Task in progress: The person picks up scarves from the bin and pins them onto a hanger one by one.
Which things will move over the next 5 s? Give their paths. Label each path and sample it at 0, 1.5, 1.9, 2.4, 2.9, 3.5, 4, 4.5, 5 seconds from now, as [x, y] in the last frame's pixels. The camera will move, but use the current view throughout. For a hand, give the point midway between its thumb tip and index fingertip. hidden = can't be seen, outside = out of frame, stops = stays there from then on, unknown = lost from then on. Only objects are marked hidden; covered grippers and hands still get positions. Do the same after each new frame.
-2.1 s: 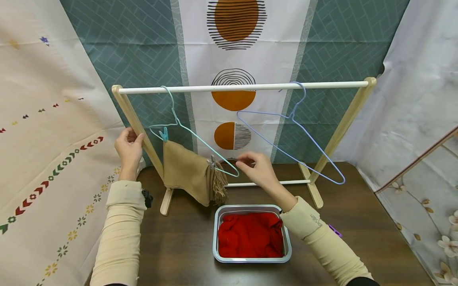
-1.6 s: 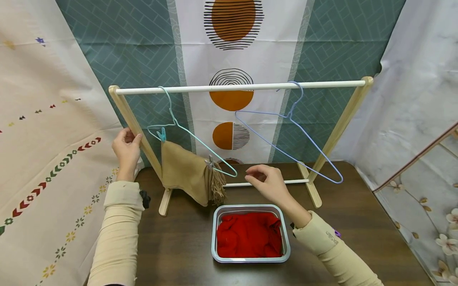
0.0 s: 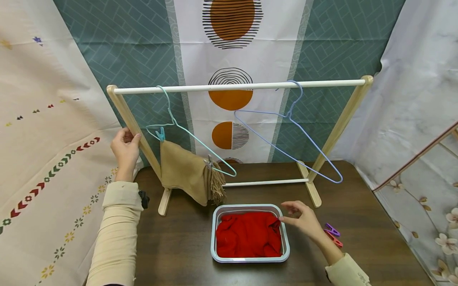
left hand: [133, 131] [139, 146] [152, 153] [173, 165] [199, 180] [223, 203] [231, 212] [237, 223] [238, 222]
right hand: [279, 213] [278, 227] stops

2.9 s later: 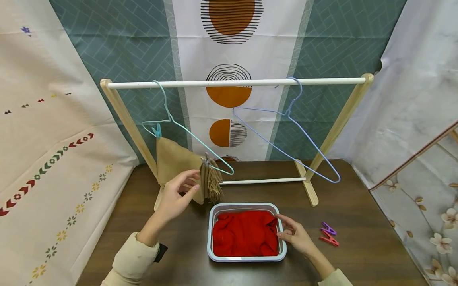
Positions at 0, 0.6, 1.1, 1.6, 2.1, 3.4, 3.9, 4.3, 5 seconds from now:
red scarf: [245, 234] [245, 234] [245, 234] [245, 234] [245, 234] [246, 233] [247, 228] stops
left hand: [196, 179] [220, 202] [228, 211] [234, 222] [235, 222] [239, 221] [240, 212] [238, 208] [215, 212]

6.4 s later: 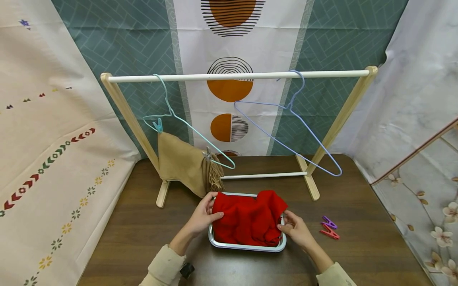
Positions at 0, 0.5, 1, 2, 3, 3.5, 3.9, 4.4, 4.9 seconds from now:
red scarf: [250, 219] [247, 218] [245, 212] [240, 197] stops
left hand: [221, 207] [226, 200] [235, 185] [229, 152] [229, 155] [229, 155] [229, 155] [232, 156] [234, 156]
right hand: [277, 221] [275, 222] [276, 225] [277, 218] [301, 195] [321, 172] [328, 152] [317, 152] [316, 156]

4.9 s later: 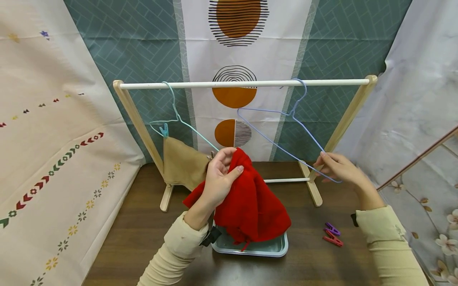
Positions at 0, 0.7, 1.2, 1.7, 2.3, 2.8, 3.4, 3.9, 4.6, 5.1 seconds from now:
red scarf: [246, 200] [248, 201] [251, 202] [260, 192] [263, 185] [264, 186] [262, 185] [261, 187] [263, 186] [262, 178]
blue wire hanger: [292, 130] [298, 123] [295, 139] [292, 148] [289, 158] [293, 155] [293, 152] [292, 153] [292, 147] [293, 141]
left hand: [239, 159] [242, 160] [246, 159] [256, 144] [259, 137] [274, 144] [283, 158] [278, 164] [285, 177] [279, 169]
right hand: [318, 160] [331, 160] [332, 178] [332, 189] [334, 201] [342, 203] [340, 202] [341, 201] [336, 197] [334, 194]

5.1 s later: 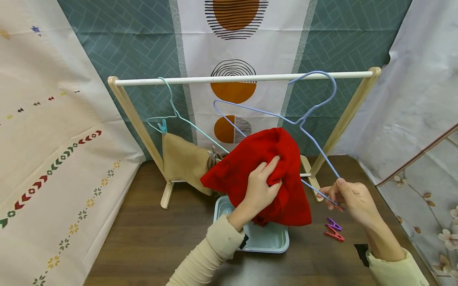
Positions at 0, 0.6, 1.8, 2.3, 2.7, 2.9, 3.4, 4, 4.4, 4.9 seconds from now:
red scarf: [262, 176] [260, 177] [263, 190] [265, 189] [265, 180] [262, 180] [264, 188] [274, 185] [274, 187] [282, 181]
blue wire hanger: [293, 138] [292, 144] [294, 148] [297, 138] [297, 128] [292, 129] [284, 135] [278, 140] [289, 132] [302, 129]
left hand: [279, 166] [275, 138] [282, 144] [278, 179] [296, 194] [297, 186] [297, 163] [297, 127] [297, 137] [243, 144]
right hand: [335, 192] [339, 195] [350, 198] [361, 183] [363, 174] [357, 174] [348, 177] [346, 184] [354, 182] [369, 180]

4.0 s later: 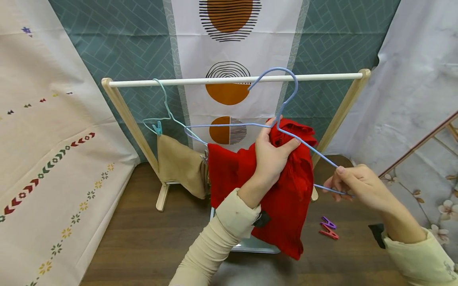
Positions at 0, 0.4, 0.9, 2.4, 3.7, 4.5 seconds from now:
blue wire hanger: [273, 141] [283, 132] [296, 129] [303, 134] [293, 136] [284, 138]
left hand: [290, 127] [291, 137] [238, 144] [211, 137] [247, 161] [291, 175]
right hand: [338, 182] [346, 180] [360, 178] [342, 186] [349, 175] [342, 174]

